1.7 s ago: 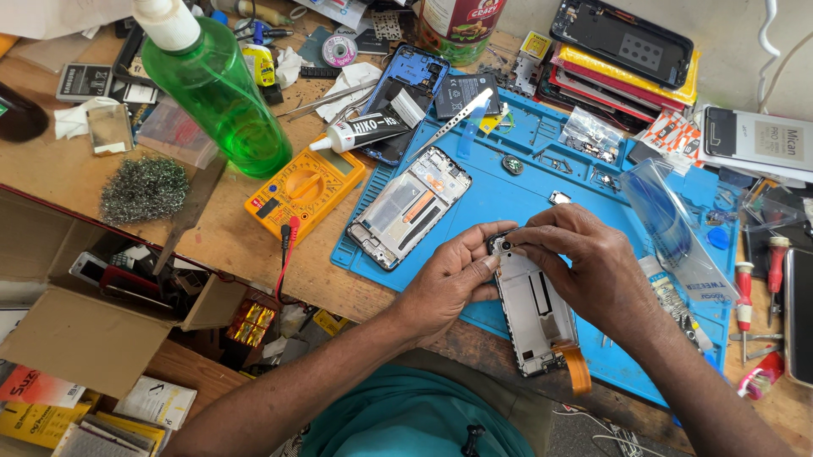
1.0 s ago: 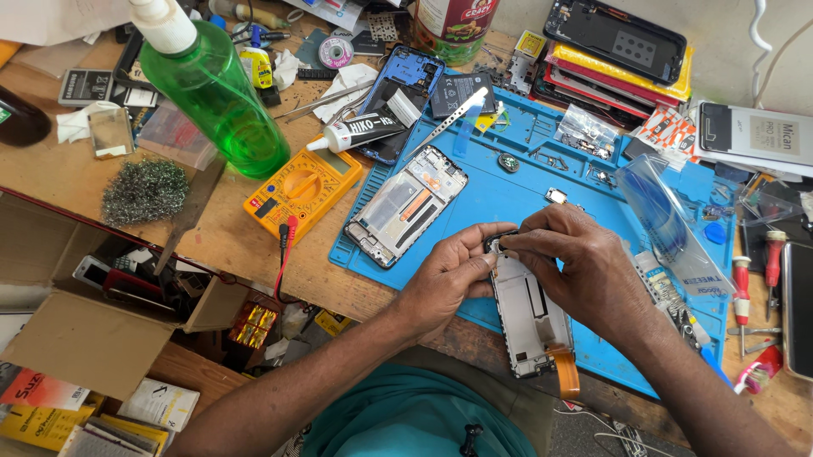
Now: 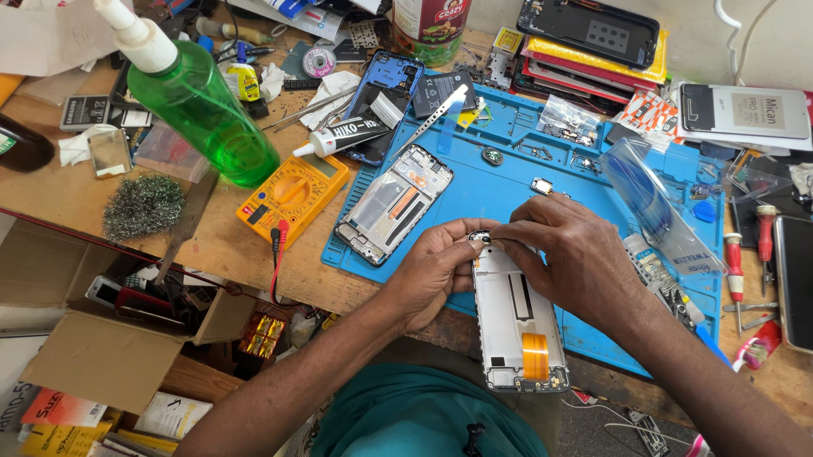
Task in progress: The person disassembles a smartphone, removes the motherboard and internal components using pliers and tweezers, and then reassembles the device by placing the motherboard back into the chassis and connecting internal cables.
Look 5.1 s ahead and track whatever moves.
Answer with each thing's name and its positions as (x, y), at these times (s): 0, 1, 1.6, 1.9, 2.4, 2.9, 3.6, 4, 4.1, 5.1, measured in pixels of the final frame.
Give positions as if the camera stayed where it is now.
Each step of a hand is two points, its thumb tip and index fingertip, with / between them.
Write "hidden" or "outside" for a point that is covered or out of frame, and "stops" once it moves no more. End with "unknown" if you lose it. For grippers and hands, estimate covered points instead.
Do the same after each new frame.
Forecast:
left hand: (481, 241)/(500, 230) (487, 249)/(506, 230) (494, 260)/(511, 231) (492, 262)/(510, 232) (491, 262)/(509, 232) (490, 262)/(509, 231) (486, 250)/(508, 236) (493, 257)/(513, 240) (494, 257)/(514, 240) (490, 265)/(515, 234)
right hand: (510, 250)/(496, 233) (512, 259)/(504, 241) (509, 260)/(508, 244) (508, 258)/(510, 240) (508, 258)/(511, 241) (504, 257)/(507, 242) (529, 264)/(528, 232) (525, 277)/(524, 252) (518, 275)/(518, 251) (513, 262)/(512, 241)

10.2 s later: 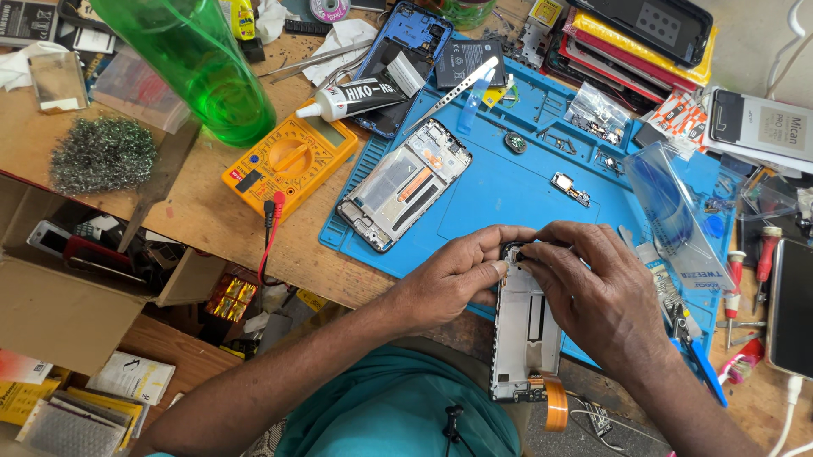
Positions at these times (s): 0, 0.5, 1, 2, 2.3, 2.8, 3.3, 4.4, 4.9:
phone chassis with orange flex cable: (526, 324) (519, 323) (521, 332) (526, 332) (529, 319) (531, 316) (533, 307) (523, 282) (509, 278)
black phone motherboard: hidden hidden hidden (628, 287) (628, 287) hidden hidden (631, 284) (574, 218)
left hand: (505, 264)/(534, 235) (508, 261)/(534, 242) (507, 256)/(532, 242) (503, 248)/(529, 239) (496, 237)/(526, 230) (497, 239)/(525, 227) (496, 235)/(523, 221) (513, 226)/(537, 193) (484, 221)/(503, 193)
right hand: (531, 269)/(532, 249) (525, 273)/(524, 255) (541, 279)/(536, 251) (576, 266)/(576, 236) (570, 267)/(568, 239) (527, 260)/(521, 235) (526, 260)/(526, 247) (663, 290)/(673, 254) (603, 231)/(595, 200)

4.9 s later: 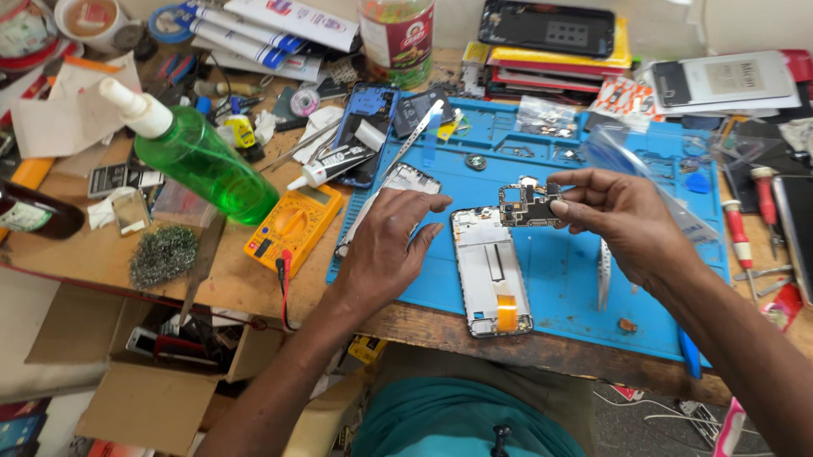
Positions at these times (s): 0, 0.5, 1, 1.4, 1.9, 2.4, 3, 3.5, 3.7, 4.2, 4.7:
black phone motherboard: (530, 206) (481, 222) stops
left hand: (439, 226)/(446, 200) (420, 252)/(440, 224) (412, 262)/(447, 229) (411, 261)/(447, 228) (419, 260)/(457, 225) (421, 262)/(454, 223) (427, 262)/(454, 225) (428, 264)/(454, 228) (426, 263)/(454, 228) (428, 258)/(453, 224) (449, 249)/(456, 203)
right hand: (559, 210)/(550, 185) (511, 218)/(502, 201) (509, 221)/(501, 206) (505, 222)/(500, 205) (500, 222)/(497, 203) (493, 224)/(496, 211) (493, 224)/(493, 206) (511, 233)/(493, 213) (519, 230)/(495, 209) (525, 254)/(492, 234) (514, 265)/(510, 217)

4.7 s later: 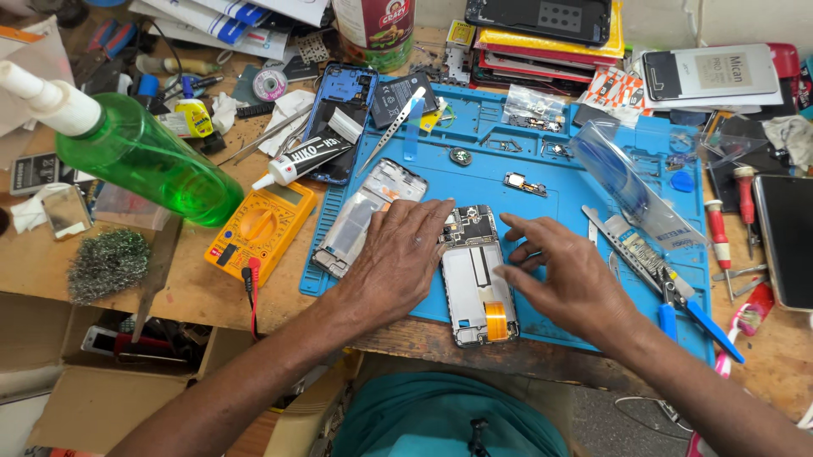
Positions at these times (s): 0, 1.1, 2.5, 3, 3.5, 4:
phone chassis with orange flex cable: (478, 275) (505, 276) (505, 286) (497, 289) (452, 278) (457, 278)
black phone motherboard: (469, 225) (498, 216) (503, 228) (494, 230) (468, 229) (499, 243)
tiny camera module: hidden hidden hidden hidden (597, 263) (636, 266)
left hand: (439, 251)/(446, 202) (492, 240)/(482, 176) (480, 249)/(492, 217) (490, 237)/(488, 228) (475, 229)/(473, 217) (509, 245)/(497, 209)
right hand: (506, 268)/(503, 217) (521, 224)/(511, 200) (515, 229)/(507, 210) (506, 246)/(501, 229) (609, 268)/(605, 255) (645, 279)/(642, 265)

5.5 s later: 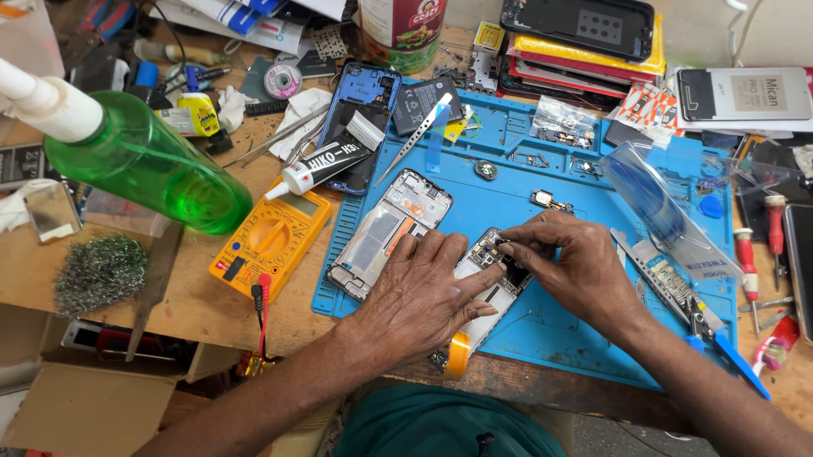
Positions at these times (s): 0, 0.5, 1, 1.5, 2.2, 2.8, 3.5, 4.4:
left hand: (489, 314)/(499, 269) (488, 310)/(499, 268) (486, 310)/(497, 267) (485, 311)/(494, 267) (486, 311)/(495, 270) (487, 311)/(495, 270) (486, 310)/(495, 270) (485, 271)/(480, 227)
right hand: (508, 251)/(503, 233) (509, 251)/(506, 239) (508, 249)/(507, 241) (512, 240)/(513, 235) (512, 247)/(508, 236) (514, 254)/(503, 240) (498, 247)/(502, 236) (514, 293)/(524, 238)

